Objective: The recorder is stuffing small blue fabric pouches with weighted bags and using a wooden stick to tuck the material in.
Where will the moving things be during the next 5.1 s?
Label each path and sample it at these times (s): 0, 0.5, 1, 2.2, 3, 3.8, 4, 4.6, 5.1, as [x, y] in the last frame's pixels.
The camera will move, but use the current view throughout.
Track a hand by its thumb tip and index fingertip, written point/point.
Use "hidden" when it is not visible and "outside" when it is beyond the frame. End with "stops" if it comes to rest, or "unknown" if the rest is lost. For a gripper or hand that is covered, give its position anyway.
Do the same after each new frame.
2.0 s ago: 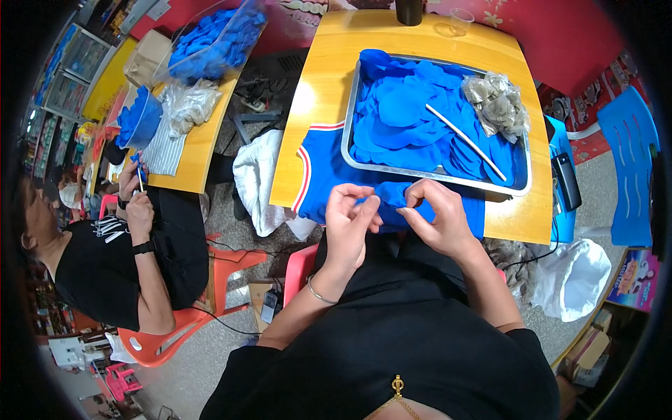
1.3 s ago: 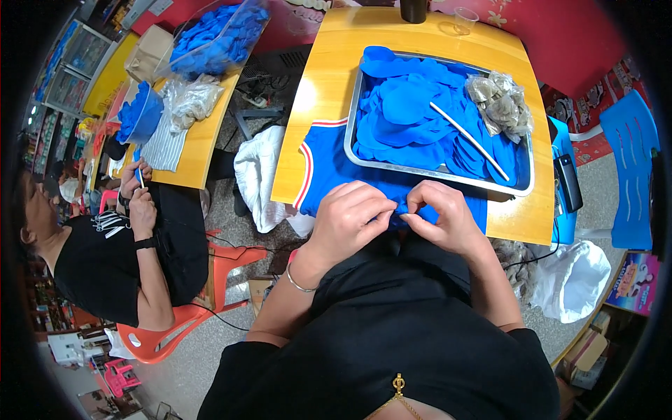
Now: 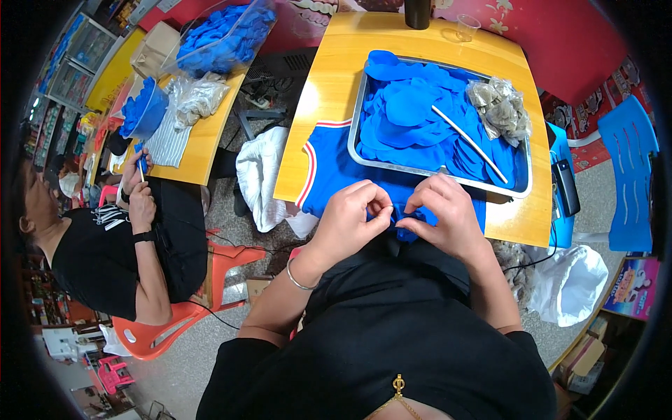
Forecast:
small blue fabric pouch: [404, 220] [398, 222] [397, 222] [388, 204] [389, 209] [397, 213] [398, 213] [368, 182] [377, 192]
wooden stick: [470, 143] [470, 143] [470, 143] [470, 143] [470, 143] [470, 143] [470, 143] [468, 133] [449, 181]
left hand: [392, 210]/[387, 207] [398, 211]/[396, 212] [395, 209]/[396, 211] [387, 198]/[385, 179] [386, 215]/[398, 178] [382, 211]/[399, 197] [383, 210]/[397, 193] [361, 180]/[354, 147] [367, 183]/[370, 155]
right hand: [409, 218]/[421, 206] [405, 215]/[415, 209] [406, 217]/[414, 210] [409, 206]/[420, 191] [404, 209]/[404, 228] [421, 199]/[418, 210] [423, 205]/[410, 213] [487, 142]/[483, 130] [485, 190]/[481, 174]

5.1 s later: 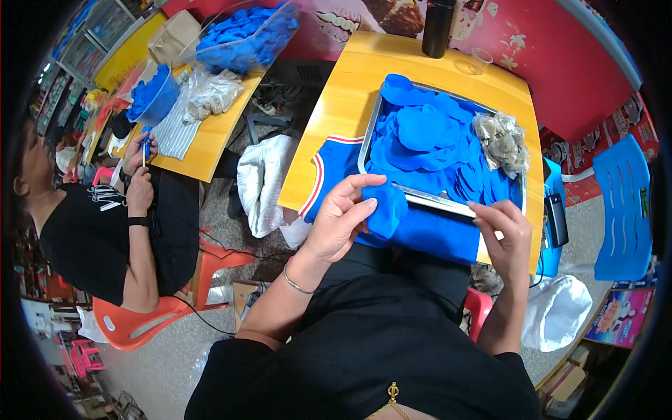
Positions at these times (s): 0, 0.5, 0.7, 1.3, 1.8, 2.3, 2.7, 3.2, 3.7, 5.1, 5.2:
small blue fabric pouch: [385, 208] [413, 217] [401, 215] [405, 221] [405, 224] [413, 236] [412, 234] [403, 230] [405, 238] [397, 232] [395, 230]
wooden stick: [452, 205] [444, 221] [453, 209] [458, 214] [463, 222] [451, 233] [446, 242] [439, 230] [429, 232] [423, 238] [420, 234]
left hand: [377, 199]/[382, 173] [396, 201]/[410, 187] [383, 191]/[401, 182] [387, 197]/[404, 191] [386, 194]/[404, 194] [405, 207]/[419, 206] [412, 207]/[424, 202] [409, 243]/[412, 201] [412, 237]/[417, 212] [401, 237]/[408, 209] [398, 241]/[408, 206]
right hand: [484, 216]/[482, 200] [463, 223]/[457, 210] [487, 220]/[484, 208] [490, 222]/[488, 210] [497, 224]/[496, 214] [470, 230]/[466, 220] [461, 238]/[454, 230] [448, 231]/[442, 223] [442, 233]/[434, 225] [428, 240]/[420, 235] [428, 237]/[422, 230]

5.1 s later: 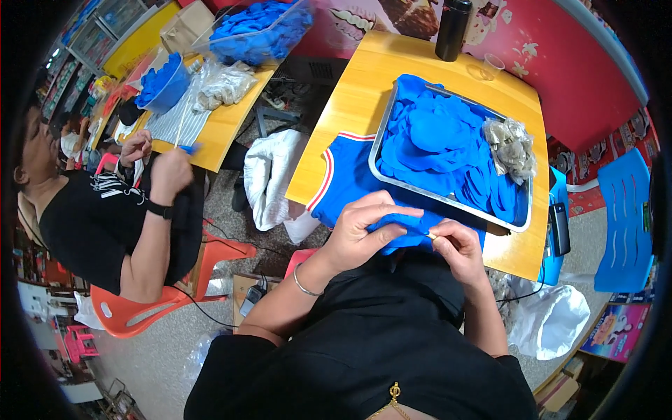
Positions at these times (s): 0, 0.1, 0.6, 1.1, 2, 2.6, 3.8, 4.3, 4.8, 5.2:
small blue fabric pouch: [407, 229] [406, 226] [399, 235] [396, 236] [382, 239] [386, 221] [386, 237] [384, 228] [386, 230] [380, 217]
wooden stick: [432, 236] [430, 233] [426, 244] [423, 239] [408, 241] [411, 236] [410, 248] [410, 238] [415, 233] [412, 228]
left hand: [412, 234]/[419, 206] [410, 237]/[420, 203] [399, 228]/[413, 202] [395, 228]/[409, 204] [377, 214]/[400, 197] [379, 199]/[378, 197] [386, 216]/[386, 210] [382, 208]/[380, 204] [390, 216]/[384, 207] [369, 182]/[372, 189]
right hand: [435, 239]/[428, 234] [436, 236]/[430, 229] [431, 246]/[423, 243] [426, 242]/[421, 235] [420, 243]/[410, 239] [420, 243]/[410, 239] [416, 251]/[409, 247] [417, 246]/[410, 241] [422, 241]/[418, 233] [424, 240]/[420, 232]

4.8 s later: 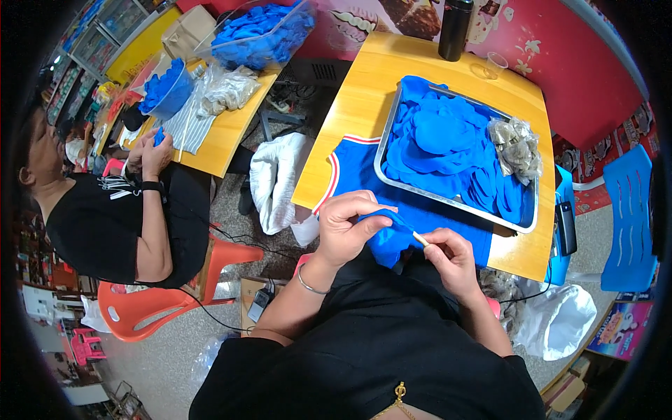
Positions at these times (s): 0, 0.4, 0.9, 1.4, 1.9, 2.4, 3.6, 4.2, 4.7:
small blue fabric pouch: [391, 236] [385, 224] [381, 214] [388, 229] [391, 232] [399, 205] [411, 226] [410, 235] [416, 234]
wooden stick: [420, 238] [417, 233] [424, 203] [429, 224] [423, 243] [432, 223] [434, 224] [433, 228] [433, 232]
left hand: [395, 223]/[389, 214] [373, 189]/[376, 196] [382, 169]/[383, 187] [402, 195]/[385, 209] [402, 187]/[403, 201] [407, 199]/[405, 176] [404, 212]/[428, 188] [411, 226]/[432, 202] [420, 226]/[435, 204]
right hand: [427, 246]/[423, 238] [429, 245]/[426, 237] [450, 212]/[449, 203] [439, 225]/[435, 216] [433, 241]/[428, 233] [438, 228]/[431, 222] [441, 230]/[441, 220] [433, 244]/[423, 245] [434, 238]/[435, 227]

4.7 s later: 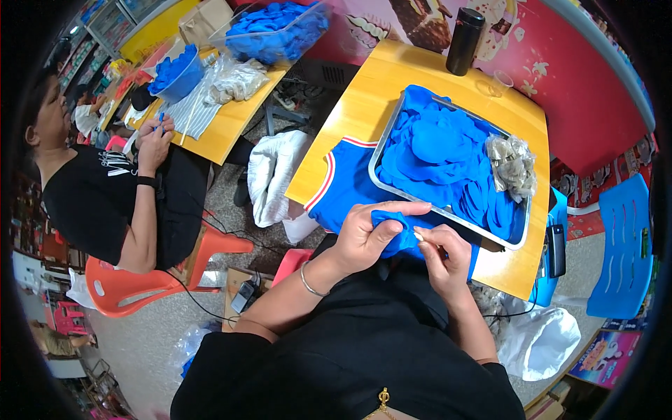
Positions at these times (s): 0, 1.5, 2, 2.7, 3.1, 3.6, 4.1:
small blue fabric pouch: [400, 233] [388, 221] [391, 227] [396, 231] [392, 217] [395, 226] [399, 218]
wooden stick: [419, 235] [416, 229] [412, 236] [412, 250] [423, 230] [422, 229] [418, 235]
left hand: [405, 224]/[423, 206] [397, 208]/[411, 200] [389, 206]/[411, 182] [388, 216]/[422, 194] [387, 207]/[391, 174] [385, 215]/[396, 201] [386, 206]/[398, 191]
right hand: [420, 242]/[422, 231] [422, 233]/[422, 227] [416, 240]/[413, 237] [417, 251]/[412, 252] [430, 235]/[428, 230] [429, 234]/[432, 227] [422, 239]/[420, 236]

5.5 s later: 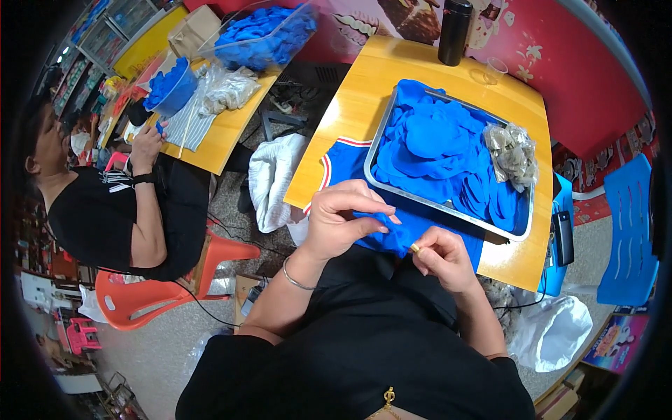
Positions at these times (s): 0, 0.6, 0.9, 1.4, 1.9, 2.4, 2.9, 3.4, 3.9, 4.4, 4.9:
left hand: [391, 223]/[393, 206] [387, 220]/[387, 211] [390, 226]/[393, 216] [392, 239]/[402, 222] [394, 232]/[404, 213] [392, 228]/[405, 214] [394, 214]/[401, 192] [393, 216]/[396, 188] [402, 230]/[414, 212] [399, 218]/[408, 194] [397, 220]/[410, 202]
right hand: [422, 246]/[416, 246] [424, 239]/[421, 236] [427, 243]/[423, 240] [426, 242]/[424, 231] [424, 238]/[417, 226] [422, 242]/[417, 240] [419, 240]/[415, 236] [421, 241]/[417, 238] [421, 247]/[415, 248] [421, 237]/[420, 231] [422, 238]/[420, 231]

